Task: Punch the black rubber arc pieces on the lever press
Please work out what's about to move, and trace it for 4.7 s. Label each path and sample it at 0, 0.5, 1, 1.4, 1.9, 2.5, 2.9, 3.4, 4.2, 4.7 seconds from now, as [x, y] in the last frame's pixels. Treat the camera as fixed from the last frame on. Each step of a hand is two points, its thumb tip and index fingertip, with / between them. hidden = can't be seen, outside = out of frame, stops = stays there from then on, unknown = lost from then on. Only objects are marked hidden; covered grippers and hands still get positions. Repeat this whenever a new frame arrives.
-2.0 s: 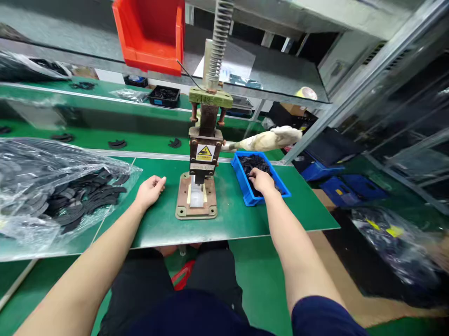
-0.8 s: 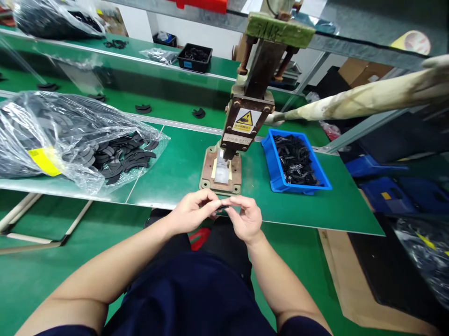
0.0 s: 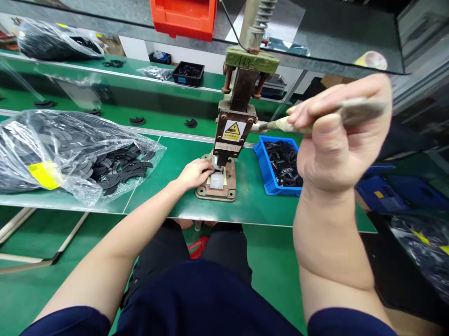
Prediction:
tape-wrapped press lever: [330, 114] [264, 166] stops
black rubber arc piece: hidden hidden hidden [152, 149] [205, 167] [214, 166] [218, 166] [216, 171] stops
black rubber arc piece: hidden hidden hidden hidden hidden hidden hidden hidden [195, 167] [208, 163]
left hand: [213, 171]/[215, 172] [211, 170]/[213, 168] [156, 155]/[146, 156] [158, 157]/[152, 157] [207, 169]/[199, 170] [219, 169]/[210, 168] [218, 173]/[214, 170] unknown
right hand: [342, 111]/[320, 102] [253, 199]/[259, 207] [256, 197]/[259, 204] [256, 199]/[259, 205] stops

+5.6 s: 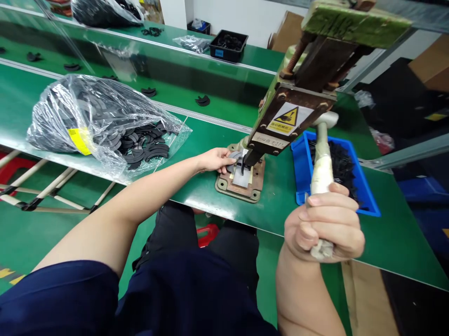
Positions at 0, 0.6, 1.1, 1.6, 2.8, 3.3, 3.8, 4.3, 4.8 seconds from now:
tape-wrapped press lever: [323, 173] [323, 172] [322, 171] outside outside stops
black rubber arc piece: [243, 166] [243, 166] [243, 164] [236, 166] [220, 205] [223, 219] [231, 208] [231, 107] [231, 107]
black rubber arc piece: [236, 156] [236, 156] [234, 157] [223, 159] [213, 194] [232, 207] [231, 191] [231, 105] [231, 105]
left hand: [241, 162]/[230, 161] [241, 162]/[232, 161] [241, 163]/[232, 164] [234, 163]/[225, 167] [225, 193]/[215, 189] [240, 201]/[220, 207] [233, 189]/[222, 192] [225, 117]/[224, 120] [217, 133]/[215, 144]
right hand: [303, 223]/[306, 229] [310, 228]/[307, 230] [310, 225]/[307, 230] outside [229, 206]/[228, 199] [231, 212]/[232, 208] [239, 208]/[241, 198] [277, 226]/[276, 220] [342, 185]/[342, 186]

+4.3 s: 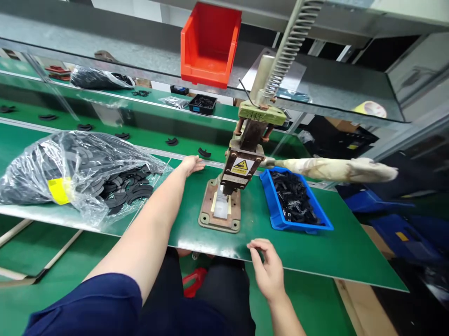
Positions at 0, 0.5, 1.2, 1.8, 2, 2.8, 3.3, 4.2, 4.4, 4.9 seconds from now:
tape-wrapped press lever: [333, 170] [333, 170] [333, 170] [333, 170] [333, 170] [333, 170] [333, 170] [270, 198] stops
small black clip: hidden hidden hidden [291, 204] [266, 219] [220, 249] [213, 199] [216, 197] stops
left hand: [201, 159]/[200, 161] [195, 172]/[194, 181] [193, 180]/[192, 186] [194, 183]/[190, 188] [195, 200]/[192, 202] [218, 248]/[213, 248] [215, 197]/[209, 193] [217, 200]/[218, 194] [189, 193]/[190, 186] [143, 196]/[146, 186]
right hand: [252, 253]/[251, 247] [296, 207]/[297, 207] unknown

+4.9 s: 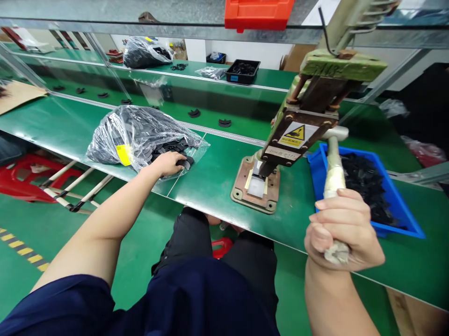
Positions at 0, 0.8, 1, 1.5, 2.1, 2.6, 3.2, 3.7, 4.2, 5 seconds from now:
black rubber arc piece: [184, 163] [252, 180] [256, 172] [255, 170] [255, 177] [258, 177] stops
black rubber arc piece: hidden hidden hidden hidden hidden hidden [193, 157] [192, 157] [198, 162] [243, 163]
left hand: [184, 168]/[187, 159] [260, 173]/[248, 175] [262, 176]/[250, 175] [263, 180]/[257, 176] [254, 176]/[248, 180] [249, 181]/[255, 176] [191, 162]/[194, 156] [192, 161]/[192, 152] [196, 169]/[195, 162] [251, 170]/[245, 170]
right hand: [313, 223]/[319, 232] [319, 228]/[319, 233] [322, 229]/[320, 233] [324, 229]/[321, 233] [321, 226]/[322, 233] [315, 221]/[322, 231] stops

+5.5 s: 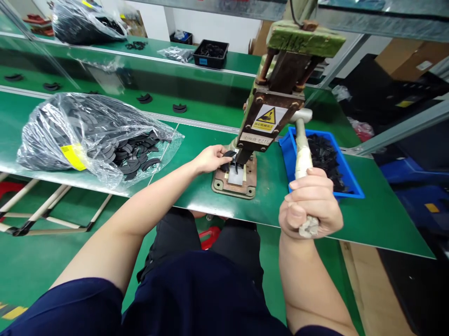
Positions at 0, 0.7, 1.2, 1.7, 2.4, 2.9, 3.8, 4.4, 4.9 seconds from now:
tape-wrapped press lever: [304, 161] [304, 161] [303, 159] [303, 161] [316, 156] [435, 96] stops
black rubber arc piece: [236, 166] [236, 166] [236, 166] [236, 166] [234, 164] [217, 182] [222, 201] stops
black rubber arc piece: [229, 154] [230, 156] [229, 153] [230, 155] [226, 157] [201, 172] [212, 190] [220, 195] [221, 189]
left hand: [234, 161]/[227, 158] [235, 162]/[221, 162] [235, 159]/[222, 162] [235, 160]/[224, 162] [235, 163]/[225, 165] [220, 175]/[205, 182] [228, 191]/[213, 197] [225, 198]/[211, 202] [224, 185]/[217, 188]
right hand: [292, 204]/[295, 209] [293, 204]/[296, 209] [291, 204]/[292, 209] [295, 206]/[294, 209] [326, 194]/[329, 187] [237, 184]/[244, 174] [225, 198]/[226, 195] [226, 204]/[224, 199] [233, 201]/[232, 193]

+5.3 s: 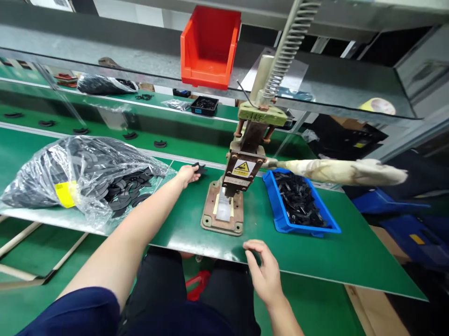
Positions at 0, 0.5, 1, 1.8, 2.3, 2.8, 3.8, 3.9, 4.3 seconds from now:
tape-wrapped press lever: [337, 172] [337, 172] [337, 172] [337, 172] [337, 172] [336, 175] [267, 199] stops
black rubber arc piece: [199, 171] [197, 151] stops
black rubber arc piece: [199, 167] [197, 149] stops
small black clip: hidden hidden [291, 202] [229, 250] [223, 247] [220, 205] [214, 203] stops
left hand: [200, 165]/[198, 168] [194, 172]/[193, 181] [193, 186]/[189, 190] [215, 251]/[218, 239] [214, 243]/[217, 241] [216, 201]/[221, 200] [137, 201]/[144, 191] [135, 202]/[143, 192] [143, 203]/[149, 196]
right hand: [249, 253]/[246, 247] [302, 216]/[300, 215] [288, 196]/[293, 194] [233, 249]/[232, 243] [230, 247]/[229, 239] [350, 191]/[331, 157] [264, 245]/[262, 239] stops

